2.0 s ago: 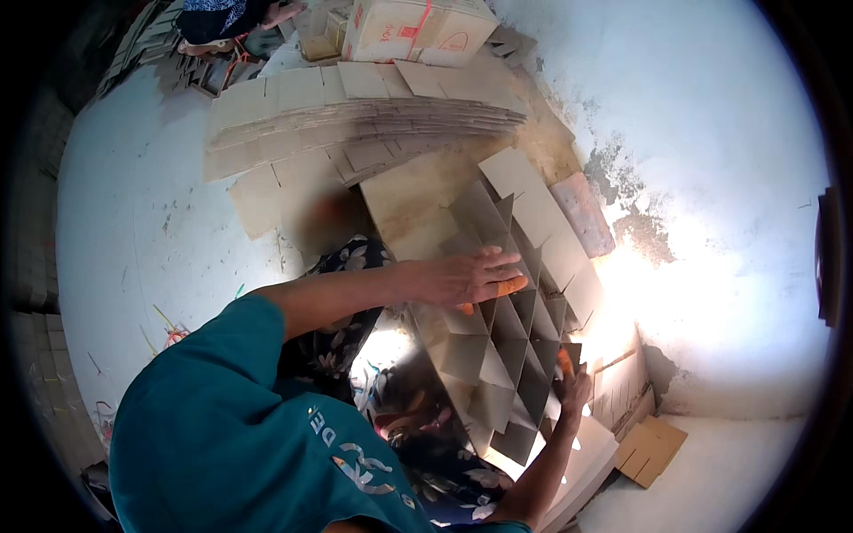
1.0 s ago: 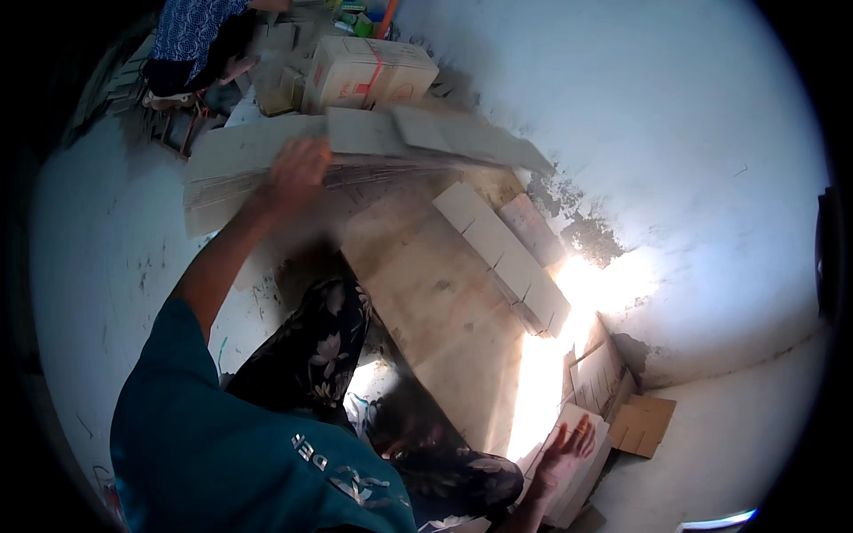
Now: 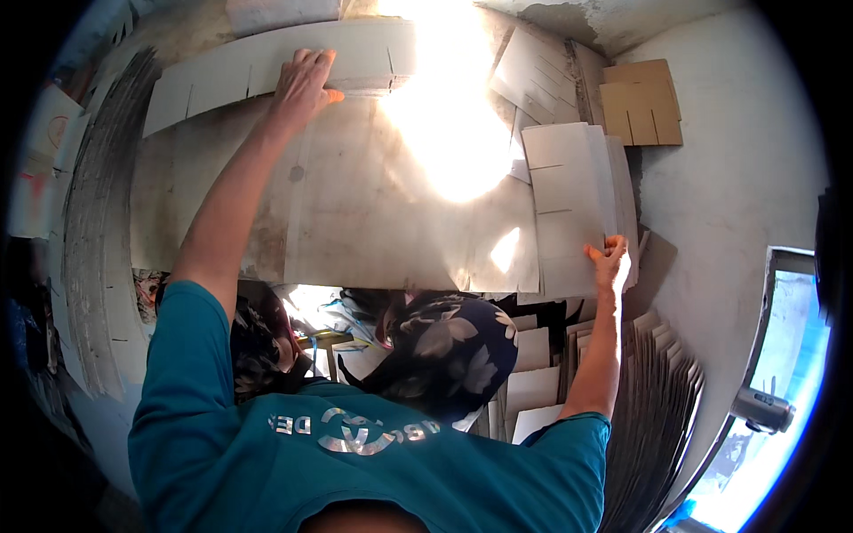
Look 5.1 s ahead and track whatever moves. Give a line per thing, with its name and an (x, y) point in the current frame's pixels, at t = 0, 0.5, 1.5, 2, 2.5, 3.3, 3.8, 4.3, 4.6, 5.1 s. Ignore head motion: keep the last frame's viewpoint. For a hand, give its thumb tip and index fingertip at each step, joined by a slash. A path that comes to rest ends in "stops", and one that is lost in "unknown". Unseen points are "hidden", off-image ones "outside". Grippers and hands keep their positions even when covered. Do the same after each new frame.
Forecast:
long slotted cardboard strip: (300, 61) (282, 58) (299, 171) (317, 201) (319, 200) (323, 221) (340, 236) (348, 237) (344, 239) (338, 240)
long slotted cardboard strip: hidden hidden (285, 64) (285, 64) (278, 66) (288, 107) (331, 169) (339, 169) (338, 170) (320, 187)
long slotted cardboard strip: hidden hidden hidden hidden hidden (274, 57) (274, 57) (275, 57) (313, 46) (291, 70)
short slotted cardboard strip: (566, 209) (636, 171) (495, 86) (487, 90) (484, 94) (504, 93) (512, 94) (521, 101) (526, 98) (505, 77)
left hand: (337, 84)/(333, 53) (330, 64)/(342, 48) (382, 188)/(394, 167) (366, 104)/(355, 60) (334, 84)/(341, 67) (382, 143)/(402, 117) (373, 88)/(356, 60) (355, 57)/(343, 52) (363, 54)/(379, 29) (373, 70)/(404, 32)
right hand: (588, 246)/(606, 248) (627, 236)/(631, 238) (481, 161)/(487, 162) (465, 155)/(463, 157) (459, 155)/(458, 160) (500, 138)/(506, 129) (509, 149)/(512, 146) (523, 169)/(519, 150) (509, 168)/(519, 146) (508, 147)/(505, 120)

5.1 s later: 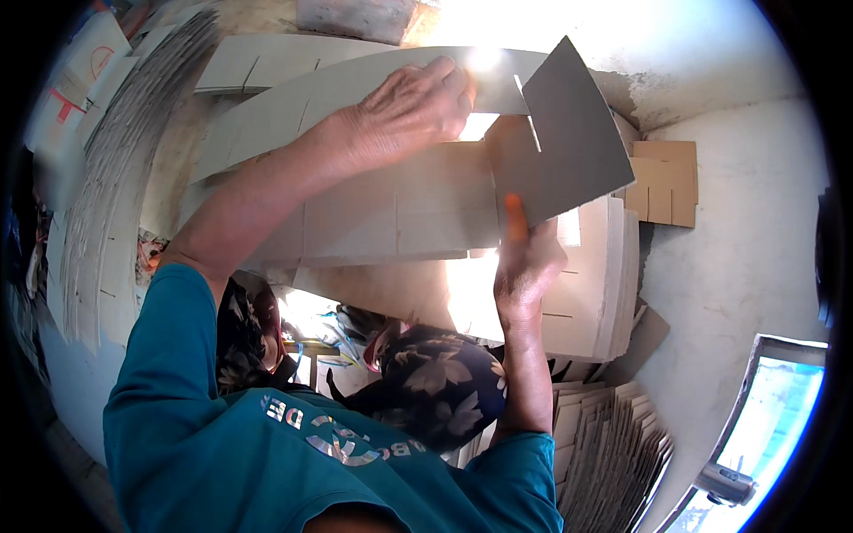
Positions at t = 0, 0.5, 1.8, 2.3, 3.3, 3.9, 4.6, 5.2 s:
long slotted cardboard strip: (360, 261) (372, 283) (377, 264) (354, 255) (336, 237) (352, 237) stops
long slotted cardboard strip: (360, 211) (356, 236) (316, 211) (316, 211) (316, 211) (316, 211) (316, 211) (320, 189)
long slotted cardboard strip: (360, 91) (341, 152) (336, 167) (336, 167) (336, 167) (299, 145) (310, 136) (313, 142)
short slotted cardboard strip: (549, 144) (492, 185) (458, 229) stops
short slotted cardboard strip: (576, 276) (576, 276) (576, 261) (533, 226) (434, 219) (423, 217) (406, 213) (414, 212)
left hand: (427, 106)/(465, 77) (425, 149)/(431, 138) (366, 253)/(383, 205) (339, 261)/(349, 240) (358, 262)/(364, 247) (334, 133)/(336, 126) (343, 128)/(341, 121) (366, 245)/(366, 233)
right hand: (535, 208)/(537, 182) (518, 206)/(512, 194) (582, 311)/(602, 319) (576, 302)/(609, 259) (497, 275)/(502, 233) (484, 276)/(491, 235) (455, 257)/(447, 244) (458, 264)/(448, 222)

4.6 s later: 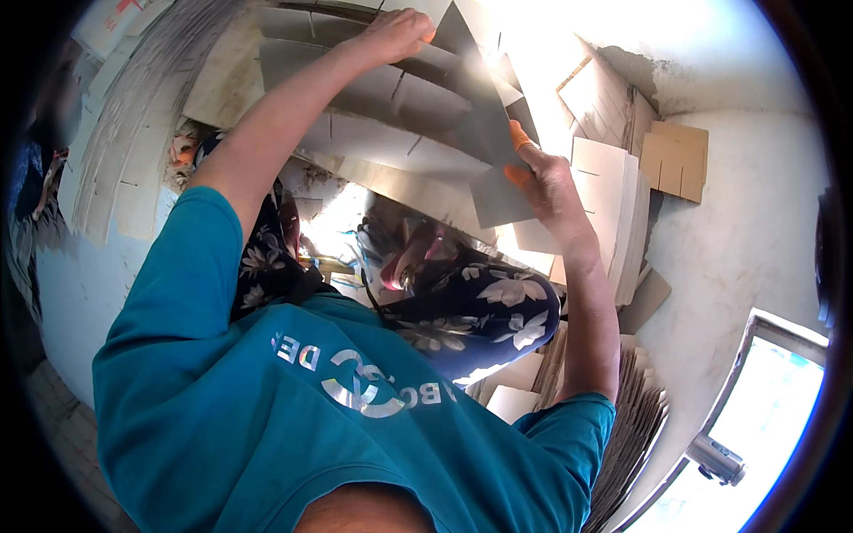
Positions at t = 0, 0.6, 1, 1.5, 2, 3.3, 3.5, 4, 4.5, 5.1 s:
short slotted cardboard strip: (481, 117) (484, 122) (492, 125) stops
short slotted cardboard strip: (596, 203) (596, 203) (596, 203) (596, 203) (596, 203) (489, 99) (468, 92) (455, 90) (448, 86) (426, 86)
left hand: (417, 43)/(416, 37) (429, 145)/(430, 135) (431, 96)/(453, 92) (417, 99)/(469, 100) (409, 95)/(435, 68) (369, 141)/(379, 122) (373, 139)/(380, 127) (376, 134)/(381, 124) stops
right hand: (514, 168)/(510, 154) (512, 178)/(510, 136) (523, 186)/(520, 140) (518, 188)/(520, 142) (589, 198)/(610, 181) (532, 138)/(549, 87) (499, 131)/(516, 73) (492, 120)/(498, 71) (489, 107)/(487, 65) (465, 121)/(448, 78)

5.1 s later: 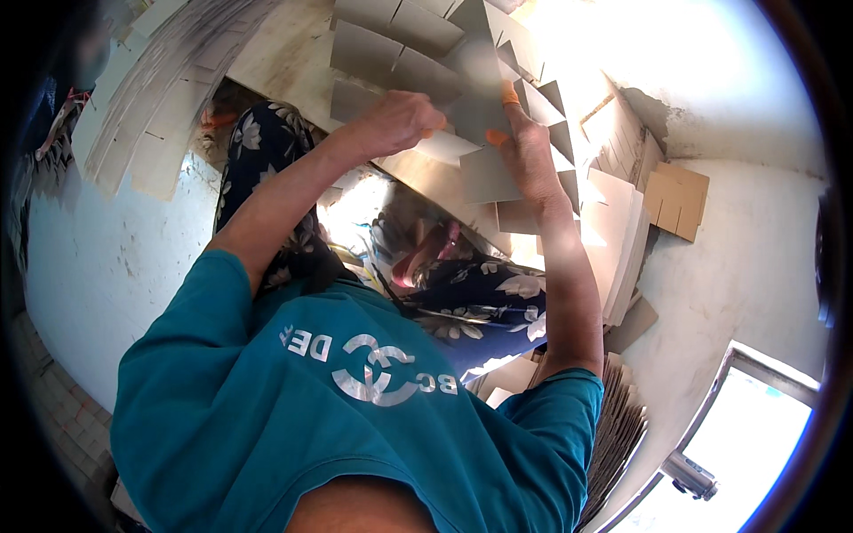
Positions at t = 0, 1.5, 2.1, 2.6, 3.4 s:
long slotted cardboard strip: (440, 145) (466, 154) (430, 133) (405, 126) (396, 120)
short slotted cardboard strip: (482, 100) (469, 188) stops
short slotted cardboard strip: (604, 237) (641, 236) (531, 94) (438, 53) (401, 52)
left hand: (428, 130)/(427, 128) (407, 117)/(440, 84) (375, 106)/(381, 95) (383, 108)/(385, 98) (385, 103)/(390, 94)
right hand: (506, 137)/(498, 96) (618, 274)/(629, 285) (549, 146)/(587, 100) (480, 104)/(497, 60) (446, 99)/(455, 58)

